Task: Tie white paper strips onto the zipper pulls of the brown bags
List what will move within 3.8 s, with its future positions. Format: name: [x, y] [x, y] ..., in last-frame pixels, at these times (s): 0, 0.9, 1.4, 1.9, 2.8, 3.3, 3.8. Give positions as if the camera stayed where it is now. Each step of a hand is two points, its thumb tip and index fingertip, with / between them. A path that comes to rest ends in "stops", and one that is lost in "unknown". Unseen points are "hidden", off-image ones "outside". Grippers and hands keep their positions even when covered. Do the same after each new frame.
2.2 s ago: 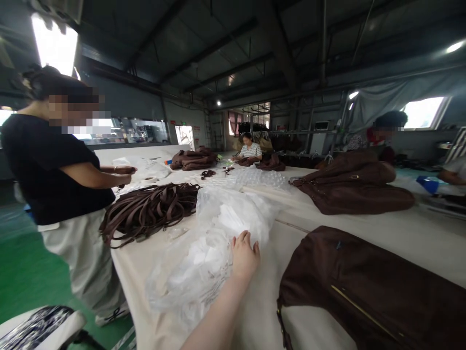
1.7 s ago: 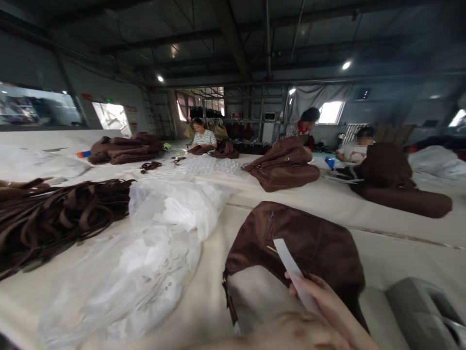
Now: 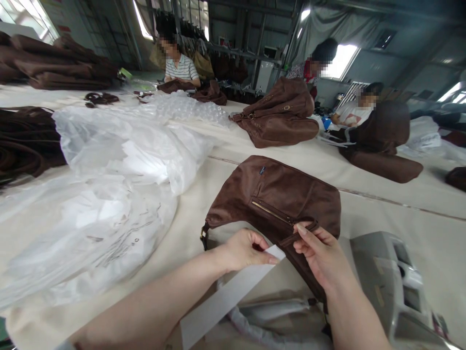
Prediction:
brown shoulder bag: [280, 199] [280, 197] [280, 197] [279, 196] [269, 194] stops
long white paper strip: [232, 295] [230, 286] [231, 287] [223, 289] [245, 271] [231, 265] [248, 270]
left hand: [279, 263]/[271, 261] [278, 253]/[269, 252] [277, 260]/[269, 259] [279, 255]/[270, 253] [289, 245]/[276, 251] [274, 219]/[265, 229] [281, 223]/[275, 229]
right hand: [299, 230]/[298, 227] [294, 230]/[294, 229] [289, 233]/[289, 232] [279, 243]/[275, 245] [296, 234]/[292, 227] [290, 240]/[282, 221] [299, 232]/[293, 219]

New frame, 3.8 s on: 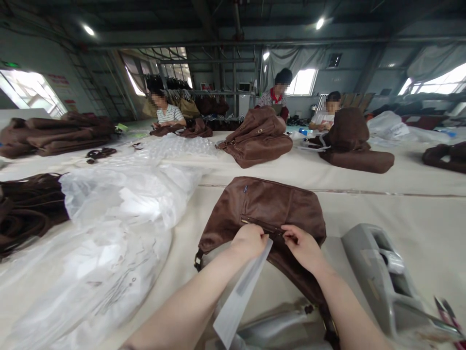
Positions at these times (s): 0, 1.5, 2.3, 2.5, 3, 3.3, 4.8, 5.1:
long white paper strip: [244, 290] [253, 285] [251, 273] [248, 283] [243, 289] [244, 285] stops
left hand: [268, 235]/[265, 243] [273, 235]/[274, 238] [279, 232]/[281, 247] [278, 234]/[277, 244] [275, 244]/[275, 251] [272, 239]/[273, 248] stops
right hand: [288, 240]/[280, 229] [278, 237]/[279, 244] [278, 234]/[282, 242] [280, 236]/[282, 242] [282, 238]/[285, 246] [382, 255]/[381, 253] unknown

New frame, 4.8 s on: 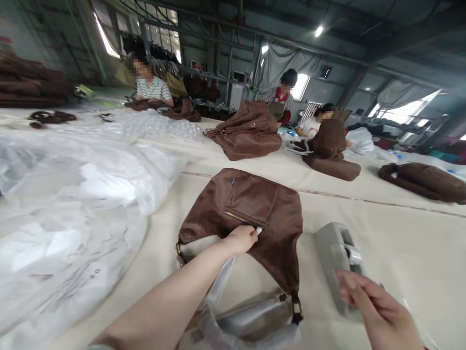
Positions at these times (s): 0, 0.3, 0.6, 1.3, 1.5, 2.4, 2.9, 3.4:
long white paper strip: [223, 277] [223, 272] [224, 266] [239, 269] [237, 269] [239, 292] [236, 296] [242, 279]
left hand: [256, 234]/[256, 242] [254, 233]/[255, 242] [256, 232]/[257, 241] [260, 236]/[259, 242] [262, 240]/[261, 242] [257, 244]/[260, 246] [257, 245]/[261, 243] [261, 234]/[261, 242]

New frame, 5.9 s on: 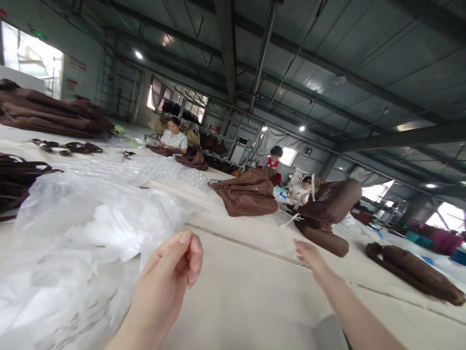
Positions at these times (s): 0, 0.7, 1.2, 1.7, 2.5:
brown shoulder bag: [333, 202] [306, 211] stops
stack of brown bags: [247, 193] [247, 193] [247, 193] [254, 197] [270, 229]
brown shoulder bag: hidden hidden hidden [249, 183] [245, 212]
left hand: [193, 234]/[197, 263] [228, 244]/[227, 260] unknown
right hand: [294, 237]/[294, 244] [255, 299]/[252, 291] [248, 210]/[250, 195] [241, 216]/[240, 215] [282, 263]/[277, 262]

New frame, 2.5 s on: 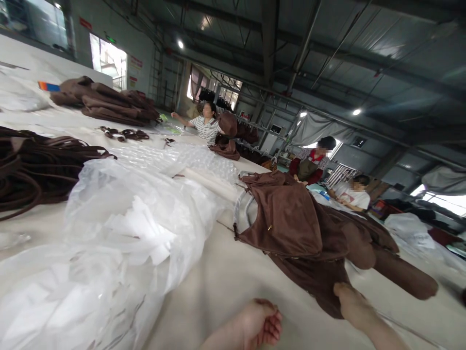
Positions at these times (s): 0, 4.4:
stack of brown bags: [313, 238] [405, 325]
brown shoulder bag: [285, 216] outside
left hand: [276, 309]/[282, 319] [48, 302]/[56, 297]
right hand: [339, 298]/[330, 294] outside/[305, 339]

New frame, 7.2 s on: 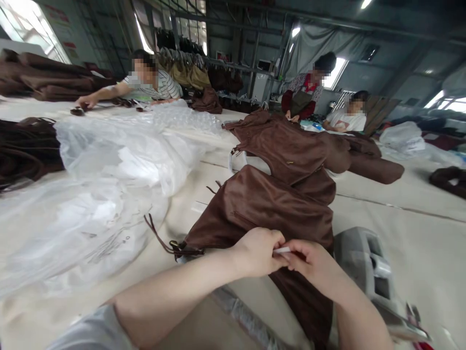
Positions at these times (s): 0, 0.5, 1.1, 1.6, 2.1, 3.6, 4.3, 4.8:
small white paper piece: [281, 251] [271, 243] [273, 248] [276, 250] [277, 251] [282, 243] [281, 246] [277, 244]
left hand: [291, 261]/[286, 252] [273, 250]/[274, 253] [271, 254]/[273, 260] [274, 254]/[276, 258] [280, 245]/[282, 254] [279, 246]/[277, 249] [281, 241]/[280, 253] [279, 249]/[277, 255]
right hand: [285, 254]/[281, 255] [285, 248]/[288, 254] [285, 251]/[285, 258] [283, 251]/[284, 256] [286, 251]/[285, 260] [281, 244]/[281, 251] [282, 242]/[285, 256] [403, 300]/[404, 292]

